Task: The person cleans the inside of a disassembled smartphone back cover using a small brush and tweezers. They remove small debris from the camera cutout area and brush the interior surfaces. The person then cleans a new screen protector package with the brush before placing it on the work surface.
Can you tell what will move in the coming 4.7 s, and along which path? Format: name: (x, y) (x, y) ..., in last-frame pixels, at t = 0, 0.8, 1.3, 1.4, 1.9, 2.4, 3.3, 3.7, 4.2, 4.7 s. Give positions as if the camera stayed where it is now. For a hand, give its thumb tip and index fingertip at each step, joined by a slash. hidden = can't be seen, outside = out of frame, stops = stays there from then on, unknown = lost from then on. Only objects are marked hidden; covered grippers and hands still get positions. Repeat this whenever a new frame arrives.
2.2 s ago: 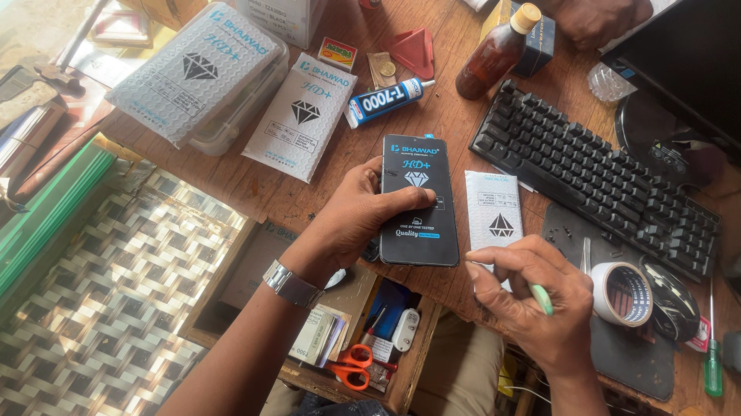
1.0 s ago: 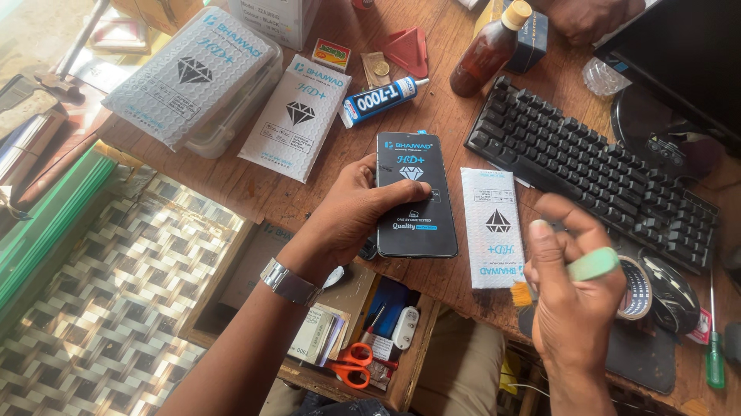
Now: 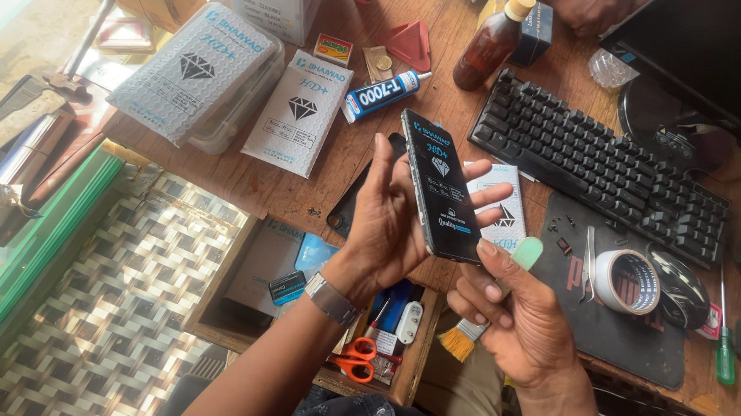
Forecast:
smartphone with printed screen film: (442, 188) (434, 180) (433, 181) (433, 185) (422, 189) (428, 188) (428, 193) (435, 196) (441, 204) (453, 209)
small green-handled brush: (492, 298) (552, 305) (493, 297) (542, 296) (525, 300) (503, 303) (508, 314) (506, 309) (511, 324) (543, 329)
left hand: (373, 134)/(474, 159) (401, 134)/(470, 154) (406, 138)/(471, 155) (405, 144)/(467, 159) (396, 150)/(447, 164) (401, 150)/(457, 169) (404, 153)/(453, 170) (413, 154)/(459, 175) (417, 166)/(456, 184) (432, 168)/(475, 191)
right hand: (492, 250)/(478, 252) (516, 287)/(553, 277) (465, 284)/(490, 278) (512, 265)/(536, 267) (490, 258)/(519, 272) (479, 279)/(506, 281) (482, 282)/(500, 284) (481, 284)/(500, 285) (482, 295)/(505, 295) (511, 293)/(532, 292)

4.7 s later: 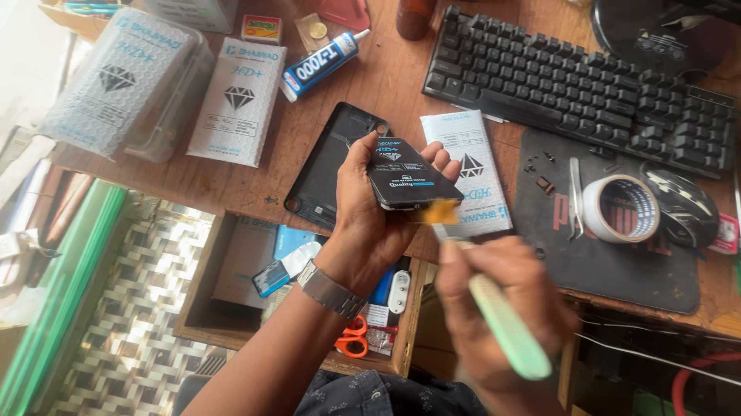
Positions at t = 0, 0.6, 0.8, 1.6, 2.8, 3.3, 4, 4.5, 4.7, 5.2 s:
smartphone with printed screen film: (406, 172) (408, 170) (408, 169) (404, 171) (413, 175) (410, 180) (365, 162) (315, 161) (309, 161) (324, 160)
small green-handled brush: (486, 291) (486, 284) (484, 285) (552, 255) (483, 286) (484, 281) (631, 225) (568, 214) (659, 228) (698, 231)
left hand: (369, 132)/(431, 147) (366, 136)/(434, 143) (365, 136)/(433, 140) (368, 137)/(426, 150) (365, 143)/(421, 151) (365, 142)/(437, 148) (335, 108)/(405, 121) (280, 113)/(339, 113) (272, 115)/(331, 111) (299, 117)/(345, 119)
right hand: (446, 258)/(473, 252) (446, 253)/(470, 253) (448, 254)/(472, 250) (514, 242)/(534, 230) (444, 246)/(459, 237) (444, 249)/(465, 242) (613, 223)/(621, 210) (563, 220)/(577, 200) (653, 226)/(671, 216) (685, 235)/(702, 234)

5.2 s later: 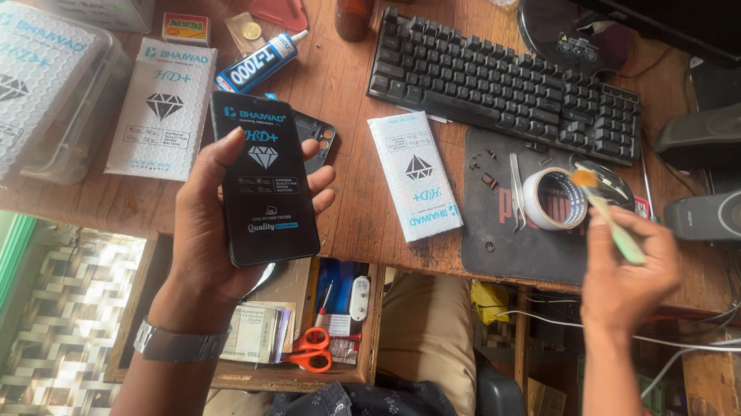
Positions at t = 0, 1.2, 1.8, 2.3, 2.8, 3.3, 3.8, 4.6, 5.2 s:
smartphone with printed screen film: (264, 178) (332, 190) (366, 194) (362, 195) (361, 189) (365, 190) (364, 195) (368, 199) (371, 202)
small green-handled brush: (608, 216) (535, 199) stops
black phone back cover: (315, 139) (315, 139) (286, 172) (286, 184) (304, 177) (280, 171) (254, 184) (350, 189) (356, 191)
left hand: (231, 136)/(283, 134) (326, 172)/(332, 142) (300, 204)/(227, 154) (242, 168)/(232, 174) (267, 160)/(262, 149) (233, 152)/(246, 152) (184, 138)/(270, 146) (373, 182)/(292, 138) (381, 186)/(313, 152)
right hand: (599, 220)/(611, 218) (323, 274)/(342, 198) (386, 237)/(358, 202) (381, 237)/(356, 204) (374, 234)/(353, 210) (378, 237)/(356, 208) (378, 239)/(357, 203) (368, 260)/(366, 195) (388, 265)/(367, 205)

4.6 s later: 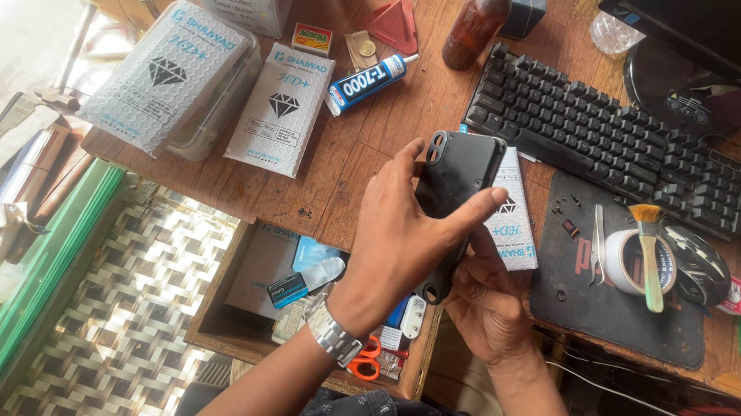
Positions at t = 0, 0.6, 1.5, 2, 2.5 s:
left hand: (498, 204)/(413, 143) (506, 209)/(433, 160) (502, 226)/(383, 124) (500, 226)/(442, 125) (499, 225)/(420, 132)
right hand: (456, 275)/(461, 210) (477, 285)/(458, 219) (480, 274)/(466, 237) stops

